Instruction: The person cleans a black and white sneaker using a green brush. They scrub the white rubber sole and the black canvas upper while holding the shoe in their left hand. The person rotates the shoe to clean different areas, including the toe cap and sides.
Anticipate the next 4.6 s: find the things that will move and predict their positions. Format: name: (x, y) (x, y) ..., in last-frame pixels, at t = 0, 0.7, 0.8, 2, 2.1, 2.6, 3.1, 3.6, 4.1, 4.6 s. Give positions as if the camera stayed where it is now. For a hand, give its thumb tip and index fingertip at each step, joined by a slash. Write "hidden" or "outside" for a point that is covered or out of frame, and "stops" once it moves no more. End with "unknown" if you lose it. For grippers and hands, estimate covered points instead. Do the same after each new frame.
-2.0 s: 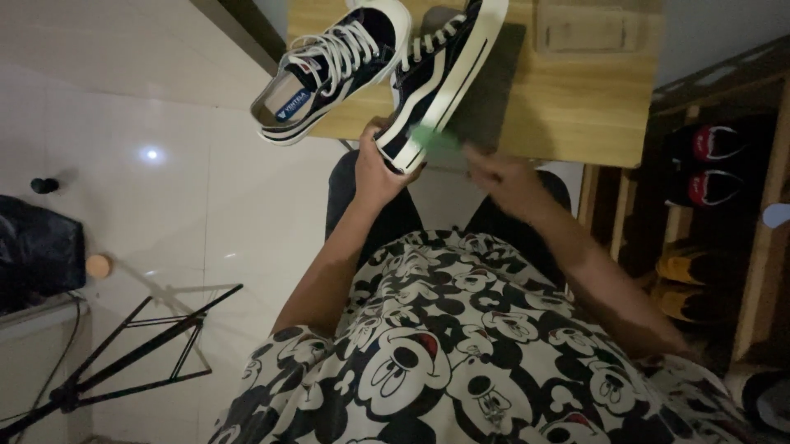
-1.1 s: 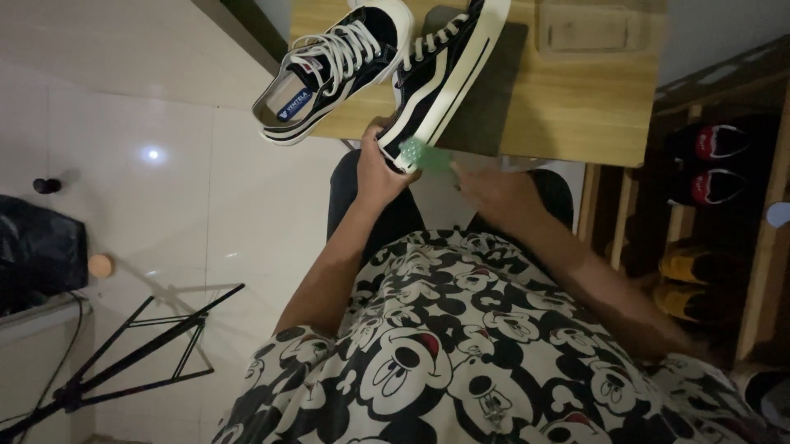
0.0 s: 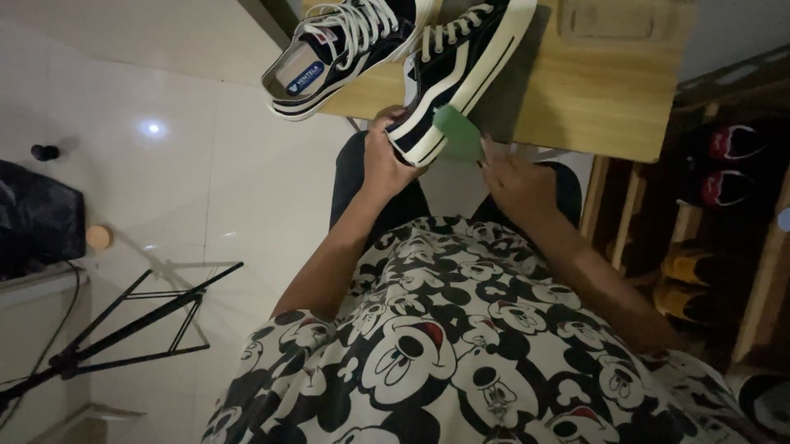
black and white sneaker: (454, 72) (457, 71) (455, 72) (457, 68) (457, 68) (453, 71) (451, 71) (442, 85) (445, 81) (444, 78)
green scrub brush: (459, 132) (490, 95) (458, 133) (486, 89) (521, 53) (497, 59) (522, 24) (517, 58) (507, 63) (521, 59)
left hand: (431, 147)/(396, 117) (430, 152)/(398, 116) (431, 150)/(400, 118) (432, 148)/(401, 120) (431, 150)/(402, 118) (430, 146)/(397, 115) (426, 157)/(394, 125) (396, 166)/(366, 118) (399, 160)/(380, 106) (407, 163)/(382, 92)
right hand: (478, 161)/(494, 168) (511, 138)/(521, 146) (488, 152)/(502, 163) (511, 121)/(511, 105) (536, 103)/(544, 93) (517, 100)/(523, 98) (549, 73)/(547, 39) (543, 96)/(540, 76) (532, 117)/(531, 108) (535, 93)/(533, 67)

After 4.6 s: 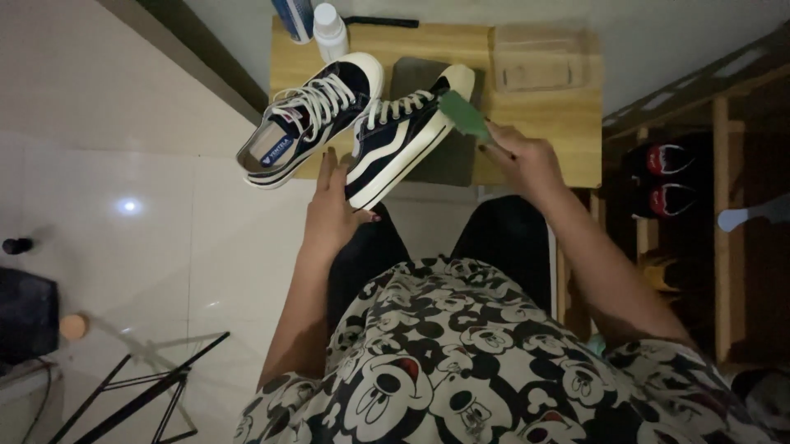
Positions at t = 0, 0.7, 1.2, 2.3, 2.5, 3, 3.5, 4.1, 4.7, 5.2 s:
green scrub brush: (467, 116) (475, 101) (467, 101) (480, 90) (470, 86) (477, 80) (474, 88) (460, 111) (456, 123) (487, 68)
right hand: (483, 142)/(478, 121) (494, 132)/(489, 115) (497, 130)/(502, 146) (504, 114)/(501, 97) (497, 115)/(496, 99) (501, 111)/(501, 92) (502, 117)/(507, 127) (492, 140)/(486, 122) (489, 144)/(482, 130) (512, 93)/(507, 78)

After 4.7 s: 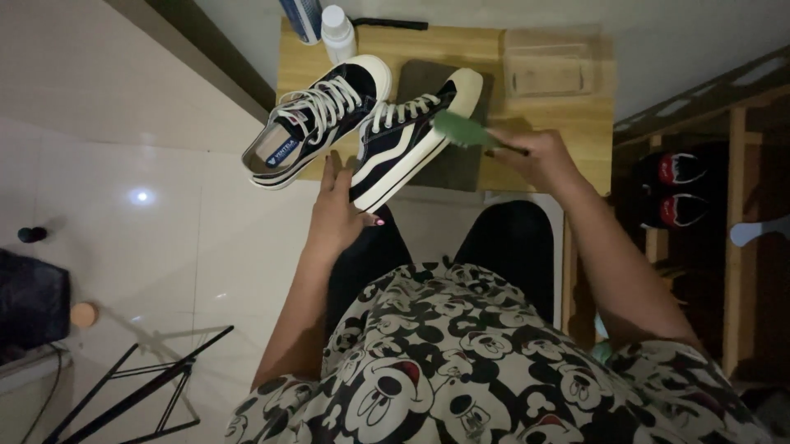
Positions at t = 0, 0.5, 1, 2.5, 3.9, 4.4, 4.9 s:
green scrub brush: (463, 130) (496, 75) (485, 87) (482, 112) (413, 185) (457, 148) (439, 149)
right hand: (496, 152)/(489, 138) (521, 101)/(517, 85) (510, 117)/(509, 103) (505, 142)/(507, 134) (445, 218)/(442, 214) (475, 194)/(479, 183) (462, 188)/(457, 166)

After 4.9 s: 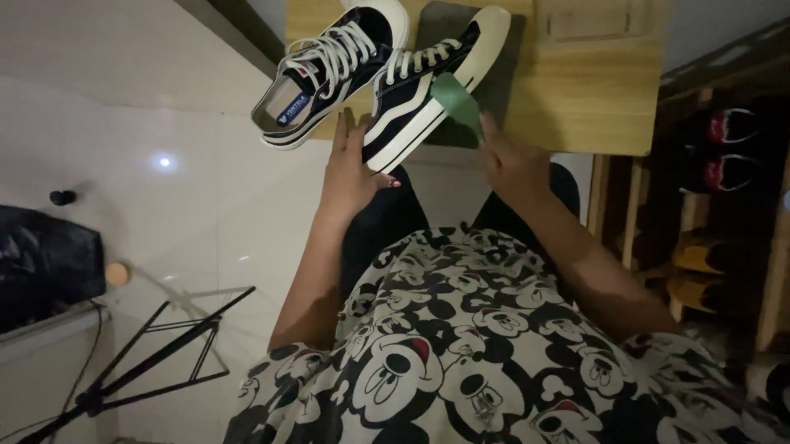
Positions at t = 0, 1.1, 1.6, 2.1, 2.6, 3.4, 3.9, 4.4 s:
green scrub brush: (458, 102) (480, 97) (486, 98) (525, 60) (495, 85) (523, 48) (488, 88) (506, 83)
left hand: (398, 180)/(368, 116) (373, 177)/(361, 125) (371, 175)/(362, 125) (369, 177)/(361, 126) (374, 176)/(365, 125) (383, 178)/(369, 117) stops
right hand: (482, 146)/(478, 121) (506, 141)/(506, 133) (517, 134)/(512, 118) (540, 104)/(538, 78) (520, 118)/(525, 110) (541, 86)/(540, 97) (524, 125)/(521, 108) (535, 138)/(533, 130)

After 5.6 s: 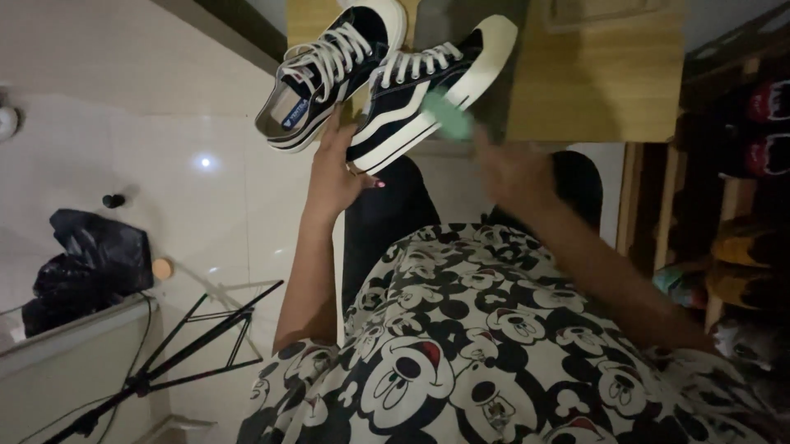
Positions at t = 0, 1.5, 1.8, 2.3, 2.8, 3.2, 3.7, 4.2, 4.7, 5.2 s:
green scrub brush: (449, 117) (477, 85) (453, 110) (496, 84) (508, 68) (528, 35) (488, 79) (524, 49) (483, 98) (498, 75)
right hand: (476, 158)/(470, 133) (499, 131)/(499, 104) (479, 151)/(474, 120) (517, 125)/(526, 139) (547, 95)/(541, 79) (558, 73)/(541, 72) (528, 106)/(524, 85) (543, 86)/(547, 62) (515, 117)/(513, 121) (527, 111)/(530, 136)

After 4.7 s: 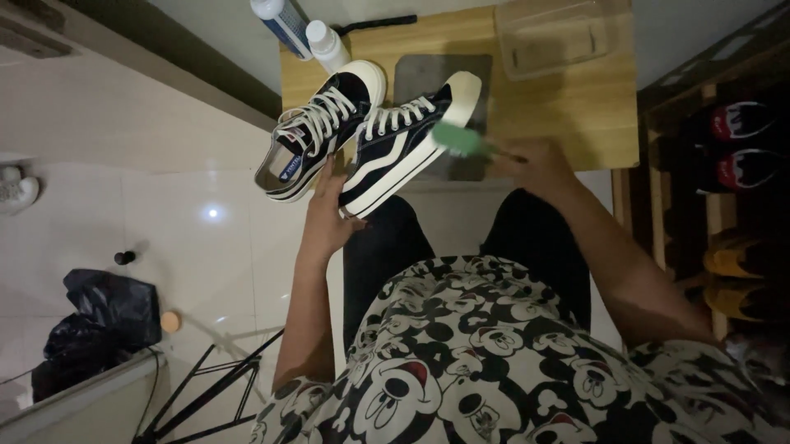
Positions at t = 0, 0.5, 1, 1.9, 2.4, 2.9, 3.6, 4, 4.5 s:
green scrub brush: (460, 139) (472, 118) (473, 116) (506, 82) (570, 20) (568, 20) (567, 17) (574, 25) (469, 113)
right hand: (491, 153)/(490, 158) (502, 148)/(508, 170) (507, 151)/(504, 145) (527, 113)/(524, 101) (567, 58)/(571, 62) (580, 66)/(582, 80) (569, 81)/(589, 31) (582, 73)/(590, 39) (510, 145)/(503, 122)

